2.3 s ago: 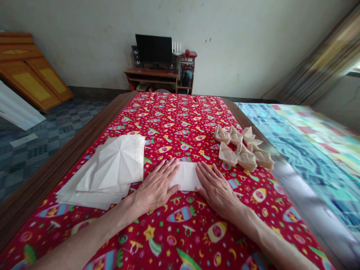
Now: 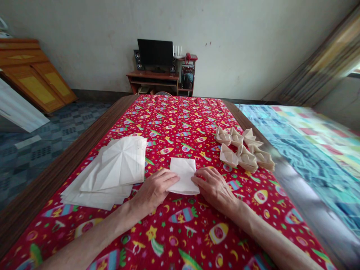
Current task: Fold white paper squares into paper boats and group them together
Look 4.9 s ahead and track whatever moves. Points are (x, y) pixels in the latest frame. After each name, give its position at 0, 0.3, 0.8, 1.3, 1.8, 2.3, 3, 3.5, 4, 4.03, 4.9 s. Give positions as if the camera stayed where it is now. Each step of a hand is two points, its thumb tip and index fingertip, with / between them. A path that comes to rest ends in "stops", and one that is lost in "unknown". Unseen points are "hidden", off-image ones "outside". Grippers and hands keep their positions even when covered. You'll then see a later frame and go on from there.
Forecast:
folded white paper: (183, 175) (183, 169) stops
left hand: (169, 184)/(182, 179) (172, 177)/(174, 179) (173, 167)/(174, 157) (175, 167)/(171, 150) (175, 165)/(178, 158) (187, 185)/(193, 171) (187, 185)/(192, 173) (176, 192)/(181, 177) (181, 183)/(183, 171) (181, 182)/(183, 169) (171, 185)/(177, 175)
right hand: (198, 182)/(192, 181) (196, 178)/(196, 183) (195, 172)/(199, 177) (196, 170)/(199, 176) (196, 170)/(199, 176) (196, 170)/(199, 176) (196, 176)/(192, 168) (194, 197)/(189, 177) (192, 186)/(187, 170) (192, 184)/(188, 168) (196, 173)/(199, 169)

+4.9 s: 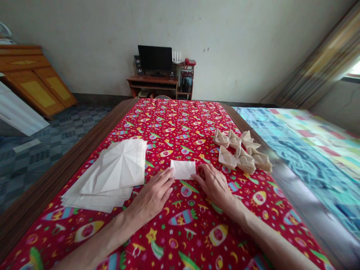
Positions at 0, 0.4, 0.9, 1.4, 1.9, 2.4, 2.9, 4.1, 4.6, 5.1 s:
folded white paper: (183, 170) (179, 171) (192, 156) (182, 173) stops
left hand: (171, 187)/(177, 177) (171, 186)/(178, 180) (166, 182)/(180, 173) (178, 189)/(181, 190) (176, 182)/(171, 187) (176, 181)/(171, 186) (175, 182)/(169, 187) (174, 181)/(173, 173) (176, 193)/(188, 185) (158, 197)/(179, 186)
right hand: (195, 175)/(198, 171) (190, 179)/(193, 179) (203, 171)/(202, 175) (192, 189)/(192, 193) (196, 195)/(190, 189) (196, 195)/(189, 187) (195, 194)/(189, 188) (194, 193)/(189, 188) (193, 192)/(189, 190) (194, 193)/(190, 187)

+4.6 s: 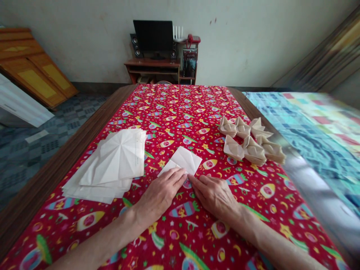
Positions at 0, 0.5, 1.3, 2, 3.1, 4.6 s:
folded white paper: (182, 164) (182, 163) (182, 164) (191, 167) (188, 165) (186, 164)
left hand: (176, 185)/(190, 177) (159, 189)/(180, 177) (171, 183)/(178, 178) (171, 173)/(184, 168) (170, 181)/(184, 173) (173, 187)/(185, 177)
right hand: (195, 185)/(191, 182) (196, 185)/(191, 178) (195, 159)/(197, 150) (198, 189)/(198, 184) (193, 174)/(194, 180) (190, 167)/(195, 172)

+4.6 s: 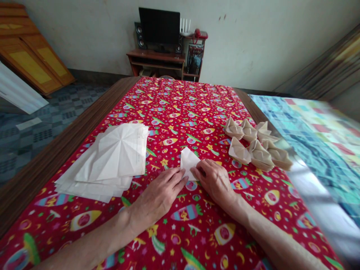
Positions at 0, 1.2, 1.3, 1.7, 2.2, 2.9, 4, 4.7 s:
left hand: (176, 188)/(188, 178) (175, 189)/(191, 179) (175, 190)/(191, 179) (184, 174)/(192, 176) (188, 161)/(188, 161) (190, 161)/(189, 160) (164, 178)/(185, 173) (165, 170)/(186, 161)
right hand: (194, 168)/(198, 174) (205, 204)/(198, 184) (208, 203)/(201, 185) (204, 186)/(202, 187) (199, 181)/(190, 174) (198, 181)/(190, 175) (197, 178)/(192, 169) (196, 178)/(191, 170)

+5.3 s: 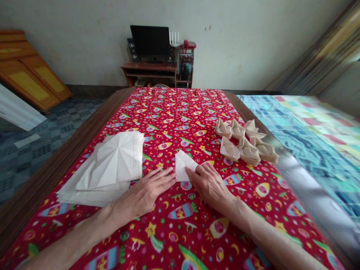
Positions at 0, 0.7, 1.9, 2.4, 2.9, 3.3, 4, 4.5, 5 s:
folded white paper: (184, 167) (189, 169) (188, 170) (183, 176) stops
left hand: (153, 189)/(177, 182) (183, 165)/(190, 152) (181, 164)/(188, 155) (178, 170)/(174, 169) (178, 168)/(177, 170) (171, 168)/(171, 170) (168, 164)/(166, 167) (179, 173)/(183, 169) (183, 173)/(184, 172)
right hand: (191, 179)/(187, 171) (200, 176)/(204, 168) (201, 177)/(202, 168) (195, 172)/(197, 171) (195, 172)/(195, 176) (197, 176)/(197, 178) (196, 172)/(198, 175) (196, 176)/(196, 178) (193, 174)/(195, 177)

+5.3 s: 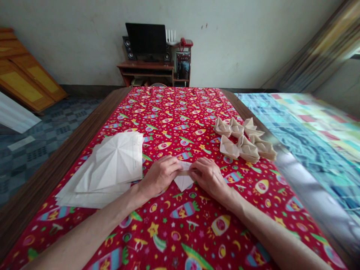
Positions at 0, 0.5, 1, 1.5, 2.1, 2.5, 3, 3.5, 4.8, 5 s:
folded white paper: (184, 175) (184, 174) (185, 168) (185, 173) (184, 173) (184, 173) (186, 167) (185, 166) (189, 167) (186, 165)
left hand: (181, 170)/(182, 172) (170, 177)/(180, 173) (188, 198)/(195, 178) (168, 188)/(175, 173) (178, 173)/(180, 159) (176, 169)/(177, 167) (174, 168)/(178, 170) (173, 169)/(171, 174) (180, 177)/(193, 172) (186, 186)/(197, 174)
right hand: (189, 171)/(192, 173) (196, 181)/(190, 178) (195, 197)/(188, 180) (205, 196)/(197, 180) (198, 175)/(198, 161) (197, 173)/(196, 165) (200, 173)/(199, 174) (203, 174)/(200, 177) (203, 171)/(207, 177) (204, 170)/(207, 176)

